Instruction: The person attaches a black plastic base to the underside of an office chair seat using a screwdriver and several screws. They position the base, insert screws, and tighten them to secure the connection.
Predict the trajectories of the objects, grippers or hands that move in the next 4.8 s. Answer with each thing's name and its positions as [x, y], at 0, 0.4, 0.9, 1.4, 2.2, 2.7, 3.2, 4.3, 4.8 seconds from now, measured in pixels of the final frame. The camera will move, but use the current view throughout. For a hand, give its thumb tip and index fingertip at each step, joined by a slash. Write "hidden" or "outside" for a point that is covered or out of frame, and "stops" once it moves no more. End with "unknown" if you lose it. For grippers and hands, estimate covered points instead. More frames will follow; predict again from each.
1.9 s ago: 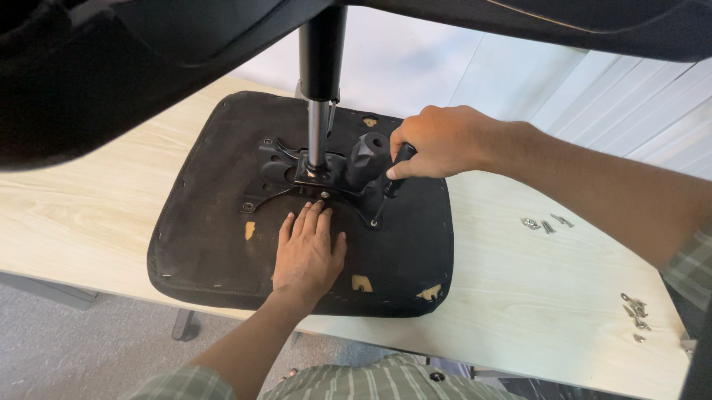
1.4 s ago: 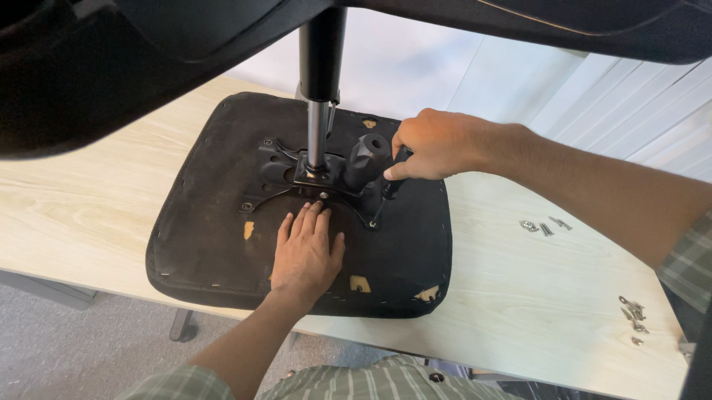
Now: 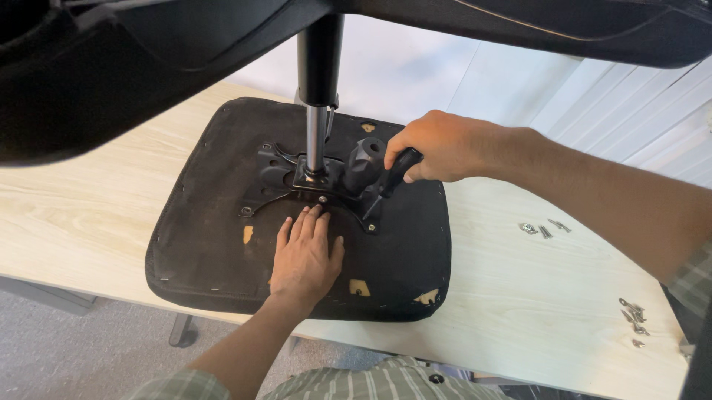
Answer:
black-handled screwdriver: [386, 187] [395, 189] [395, 190] [392, 191] [393, 191] [392, 193] [389, 191] [406, 164] [430, 209]
right hand: [406, 183]/[394, 169] [416, 183]/[399, 173] [412, 182]/[398, 172] [390, 171]/[414, 161] [388, 168]/[416, 161] [394, 177]/[429, 174] [382, 166]/[436, 175] [414, 149]/[448, 129] [431, 196]/[457, 189]

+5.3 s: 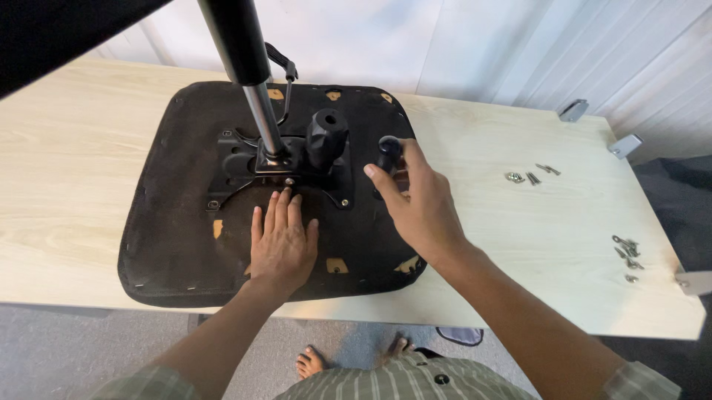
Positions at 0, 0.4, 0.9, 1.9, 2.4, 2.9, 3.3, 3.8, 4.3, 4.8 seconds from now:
black office chair seat with column and base: [276, 187] [276, 187] [276, 187] [276, 190] [297, 182] [299, 179] [285, 199] [279, 219] [277, 200] [277, 202]
black-handled screwdriver: [385, 169] [397, 169] [401, 164] [360, 113] [363, 96] [397, 114] [404, 139] [424, 221] [406, 251] [404, 257]
left hand: [313, 221]/[294, 194] [334, 230]/[295, 199] [342, 231]/[299, 208] [342, 238]/[284, 226] [346, 246]/[287, 219] [315, 258]/[269, 212] [276, 273]/[244, 211] [204, 258]/[152, 242] [187, 206]/[167, 174] [184, 201]/[142, 207]
right hand: [368, 171]/[385, 156] [384, 158]/[396, 150] [392, 169]/[401, 156] [354, 127]/[363, 122] [358, 109]/[354, 95] [388, 124]/[393, 105] [390, 147]/[408, 133] [398, 216]/[430, 206] [383, 245]/[409, 251] [377, 249]/[402, 252]

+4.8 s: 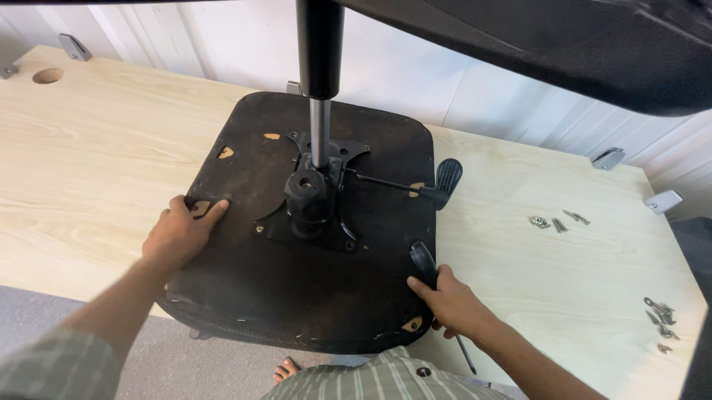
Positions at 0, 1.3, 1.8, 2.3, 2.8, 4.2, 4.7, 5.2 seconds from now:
black-handled screwdriver: [436, 291] [452, 286] [455, 289] [458, 287] [521, 275] [569, 274] [566, 269] [603, 256]
left hand: [224, 206]/[182, 207] [342, 252]/[340, 249] [360, 267]/[357, 245] [371, 262]/[365, 240] [381, 246]/[373, 238] [511, 323]/[501, 266] stops
right hand: [411, 280]/[434, 285] [431, 273]/[439, 277] [434, 275]/[445, 277] [437, 270]/[446, 273] [495, 264]/[513, 284] [543, 271]/[554, 284] [543, 269]/[555, 283] [578, 246]/[584, 251]

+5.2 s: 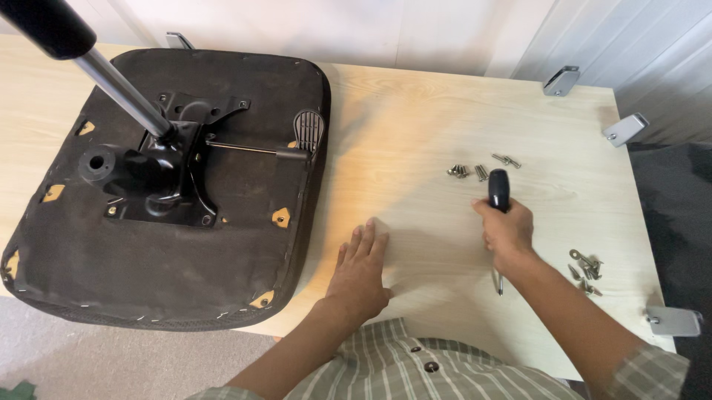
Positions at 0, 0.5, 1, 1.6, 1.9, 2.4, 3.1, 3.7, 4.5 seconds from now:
black-handled screwdriver: [500, 213] [509, 195] [506, 192] [504, 194] [503, 194] [503, 194] [508, 204] [356, 237] [44, 244]
silver screw: hidden hidden [486, 170] [484, 171] [482, 172] [482, 172] [482, 184] hidden hidden
left hand: [385, 293]/[382, 232] [387, 293]/[381, 232] [385, 294]/[381, 232] [385, 295]/[382, 232] [385, 293]/[381, 230] [385, 294]/[382, 231] [383, 295]/[381, 232] [330, 233]/[316, 214] [4, 233]/[35, 206]
right hand: [474, 203]/[481, 208] [486, 181]/[491, 182] [481, 180]/[487, 184] [479, 181]/[485, 185] [478, 182]/[484, 186] [478, 182]/[484, 186] [484, 188]/[489, 192] [331, 234]/[341, 246] [17, 260]/[38, 257]

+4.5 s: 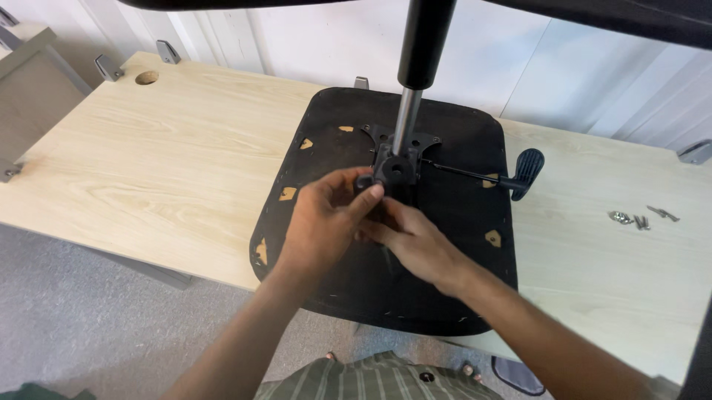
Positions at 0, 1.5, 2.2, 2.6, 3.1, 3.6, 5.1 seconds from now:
black-handled screwdriver: [374, 211] [507, 211] [685, 245] [643, 209] [651, 219] [571, 223] [467, 202]
small metal washer: hidden hidden hidden hidden hidden [531, 225] [453, 222]
left hand: [375, 194]/[370, 181] [538, 213]/[519, 197] [606, 289]/[572, 254] [568, 335]/[534, 273] [571, 329]/[539, 276] [548, 261]/[530, 261] [463, 224]/[451, 226]
right hand: [361, 220]/[355, 223] [507, 242]/[502, 229] [655, 239]/[656, 239] [622, 210]/[632, 210] [627, 213]/[631, 212] [545, 224]/[538, 229] [456, 219]/[460, 221]

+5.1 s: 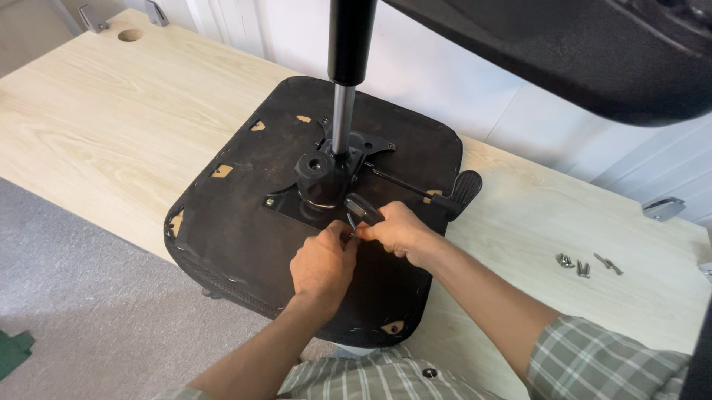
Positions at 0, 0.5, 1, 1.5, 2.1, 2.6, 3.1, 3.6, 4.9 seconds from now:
black office chair seat with column and base: [320, 202] [320, 202] [320, 202] [343, 206] [339, 204] [335, 211] [321, 212] [322, 205] [339, 218]
black-handled screwdriver: [373, 218] [469, 225] [502, 182] [401, 139] [429, 118] [465, 153] [473, 208] [473, 269] [416, 291]
small metal washer: [352, 234] [323, 246] [358, 261] [357, 252] hidden hidden hidden hidden hidden
left hand: [355, 238]/[347, 238] [329, 246]/[318, 241] [360, 263]/[350, 261] [362, 255]/[341, 230] [305, 278]/[289, 279] [235, 243]/[224, 253] [221, 215]/[211, 219] [199, 158]/[190, 161] [186, 220]/[183, 227]
right hand: [357, 232]/[362, 235] [434, 218]/[450, 235] [476, 167]/[478, 174] [388, 154]/[387, 143] [420, 133]/[428, 128] [444, 161]/[467, 171] [446, 204]/[471, 213] [439, 251]/[463, 271] [389, 295]/[409, 308]

